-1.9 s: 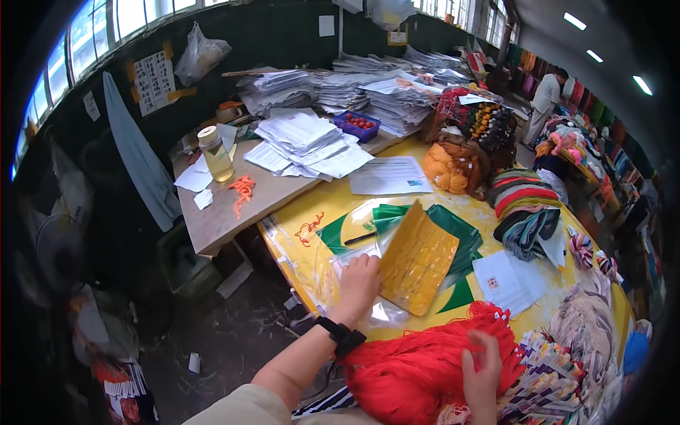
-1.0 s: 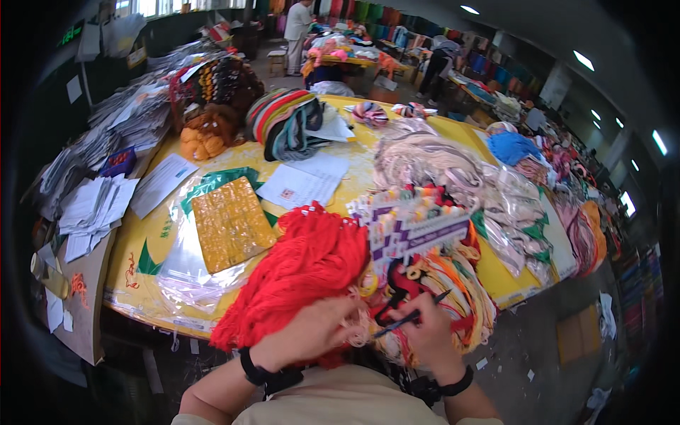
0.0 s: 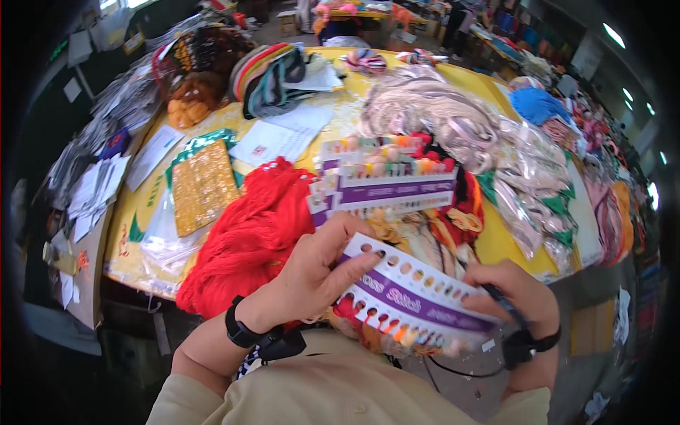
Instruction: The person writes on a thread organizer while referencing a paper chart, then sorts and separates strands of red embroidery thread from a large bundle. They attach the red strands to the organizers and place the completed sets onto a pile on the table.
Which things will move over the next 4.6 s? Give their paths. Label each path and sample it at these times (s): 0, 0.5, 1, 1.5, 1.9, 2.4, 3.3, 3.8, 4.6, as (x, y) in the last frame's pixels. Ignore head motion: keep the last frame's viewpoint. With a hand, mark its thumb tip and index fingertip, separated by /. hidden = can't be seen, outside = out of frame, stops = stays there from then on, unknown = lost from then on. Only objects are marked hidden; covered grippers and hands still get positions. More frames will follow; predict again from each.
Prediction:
black pen: (507, 306) (484, 281) (486, 274) (469, 261) (336, 362) (428, 294) (452, 291) (461, 290) (456, 288)
white and purple thread organizer card: (416, 297) (381, 271) (390, 277) (374, 271) (372, 297) (483, 308) (545, 306) (417, 286) (440, 274)
printed paper chart: (279, 136) (279, 136) (285, 139) (238, 91) (304, 300) (314, 254) (328, 218) (395, 267) (395, 266)
left hand: (371, 259)/(368, 241) (310, 299)/(312, 291) (254, 161)/(237, 150) (204, 94)/(202, 86) (276, 259)/(291, 218) (276, 273)/(277, 259) (282, 211)/(288, 205) (363, 267)/(358, 260) (378, 272)/(391, 252)
right hand: (468, 304)/(464, 280) (476, 286)/(476, 276) (472, 266)/(473, 257) (434, 256)/(453, 234) (299, 348)/(297, 288) (383, 266)/(383, 241) (549, 276)/(539, 277) (448, 263)/(456, 264) (432, 275)/(425, 280)

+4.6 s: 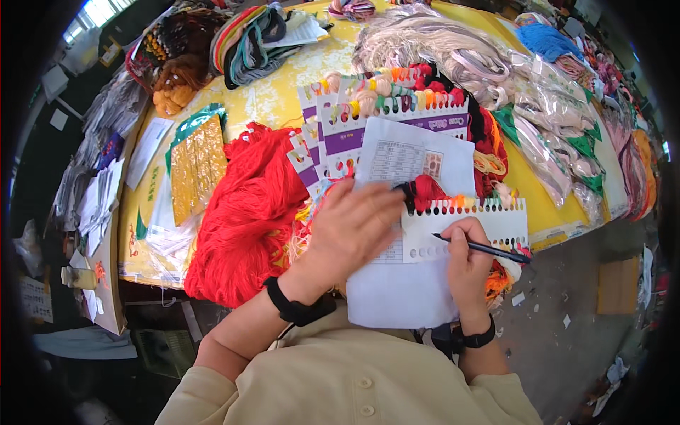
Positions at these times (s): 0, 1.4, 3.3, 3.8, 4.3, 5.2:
black pen: (483, 248) (478, 252) (487, 248) (546, 243) (550, 252) (506, 253)
white and purple thread organizer card: (464, 231) (459, 229) (461, 230) (460, 228) (467, 235) (444, 232)
left hand: (390, 231)/(402, 205) (412, 264)/(427, 246) (409, 264)/(425, 249) (408, 258)/(423, 247) (405, 253)/(422, 234) (421, 267)/(441, 259)
right hand: (455, 230)/(447, 236) (441, 236)/(448, 231) (450, 232)/(457, 232) (519, 219)/(521, 218) (524, 232)/(525, 231) (473, 238)/(478, 236)

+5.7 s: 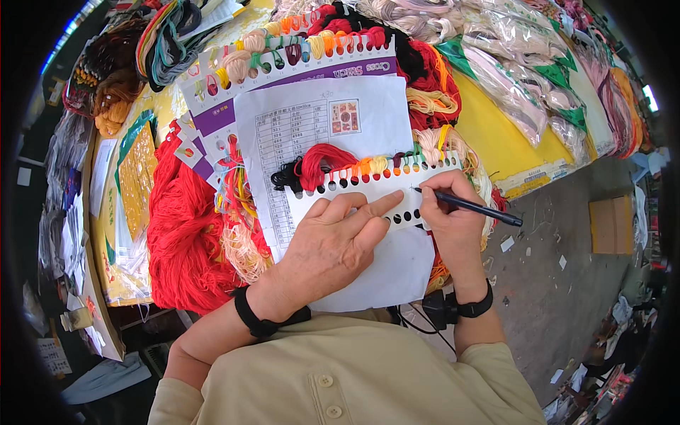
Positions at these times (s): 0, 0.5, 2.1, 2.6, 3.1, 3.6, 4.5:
black pen: (469, 206) (473, 207) (456, 231) (458, 231) (465, 227) stops
right hand: (423, 193)/(430, 191) (426, 193)/(432, 191) (406, 217)/(412, 213) (409, 215)/(416, 211) (416, 214)/(424, 212) stops

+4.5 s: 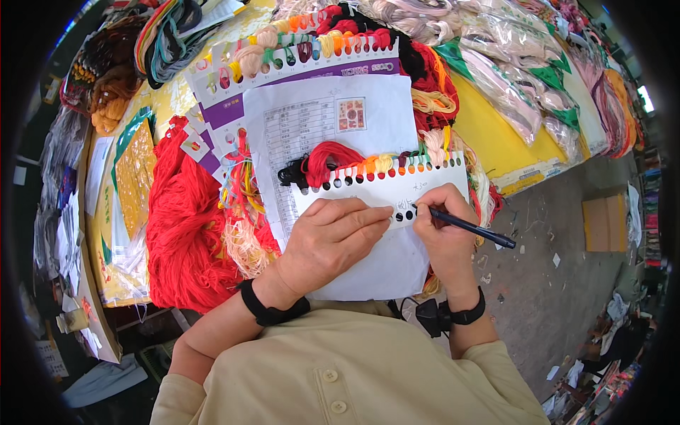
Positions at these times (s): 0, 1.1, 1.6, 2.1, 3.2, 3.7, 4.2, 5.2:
black pen: (464, 225) (513, 199) (568, 179) (484, 119) (186, 190) (164, 122) (155, 124) (155, 124)
white and purple thread organizer card: hidden (411, 177) (544, 138) (373, 100) (290, 148) (290, 148) (285, 153) (308, 34)
printed paper chart: (336, 185) (336, 185) (208, 192) (145, 157) (103, 195) stops
right hand: (418, 208)/(425, 206) (498, 166)/(508, 155) (555, 129)/(558, 108) (449, 94)/(452, 80) (182, 187)/(151, 159) (412, 176)/(419, 134) (386, 200)/(425, 167) (317, 148)/(343, 109)

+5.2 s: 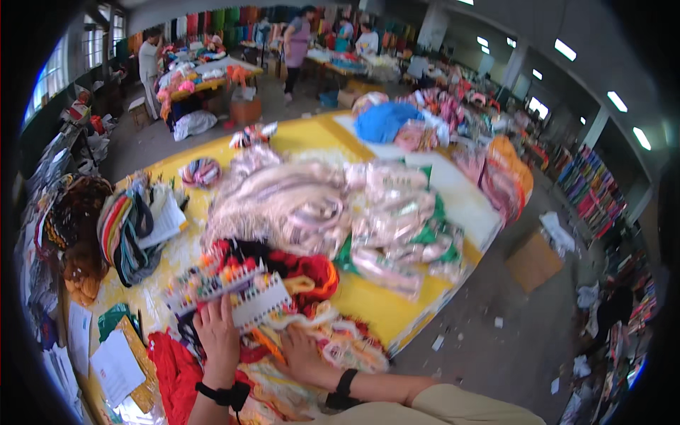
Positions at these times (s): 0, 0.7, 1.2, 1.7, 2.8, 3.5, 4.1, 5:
white and purple thread organizer card: (255, 304) (459, 354) (537, 145) (404, 225) stops
large red thread bundle: (178, 377) (178, 377) (178, 377) (185, 414) (177, 394) (191, 386) (172, 393) (180, 388)
left hand: (227, 321)/(225, 297) (393, 378)/(380, 368) outside outside/(227, 418) outside/(184, 409) (150, 360)/(146, 361) (166, 375)/(158, 367) (169, 362)/(177, 364)
right hand: (274, 357)/(283, 329) (460, 311)/(449, 305) (533, 177)/(532, 166) (378, 295)/(372, 288) (165, 374)/(157, 366) (181, 366)/(169, 360) (159, 360)/(161, 365) (179, 369)/(177, 360)

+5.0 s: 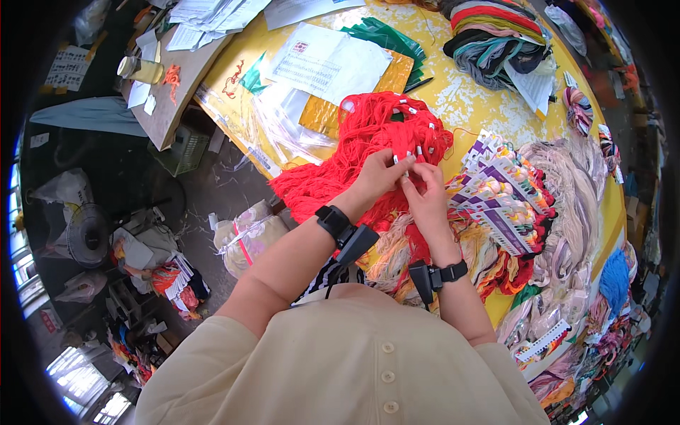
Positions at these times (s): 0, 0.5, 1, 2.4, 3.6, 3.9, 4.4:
large red thread bundle: (367, 157) (369, 158) (378, 168) (362, 155) (356, 155) stops
red thread skein: hidden (385, 160) (359, 156) (154, 289) (279, 370) (325, 346) (408, 365)
white and purple thread organizer card: (504, 221) (504, 221) (504, 221) (504, 221) (504, 221) (497, 212) (489, 269)
left hand: (408, 157)/(409, 164) (396, 155)/(398, 162) (366, 146)/(374, 152) (75, 354)/(82, 358) (276, 320)/(286, 318) (300, 325)/(303, 316) (414, 390)/(414, 377)
right hand: (409, 175)/(416, 166) (411, 165)/(407, 163) (436, 157)/(426, 157) (442, 125)/(446, 107) outside (518, 259)/(524, 255) (514, 302)/(521, 299)

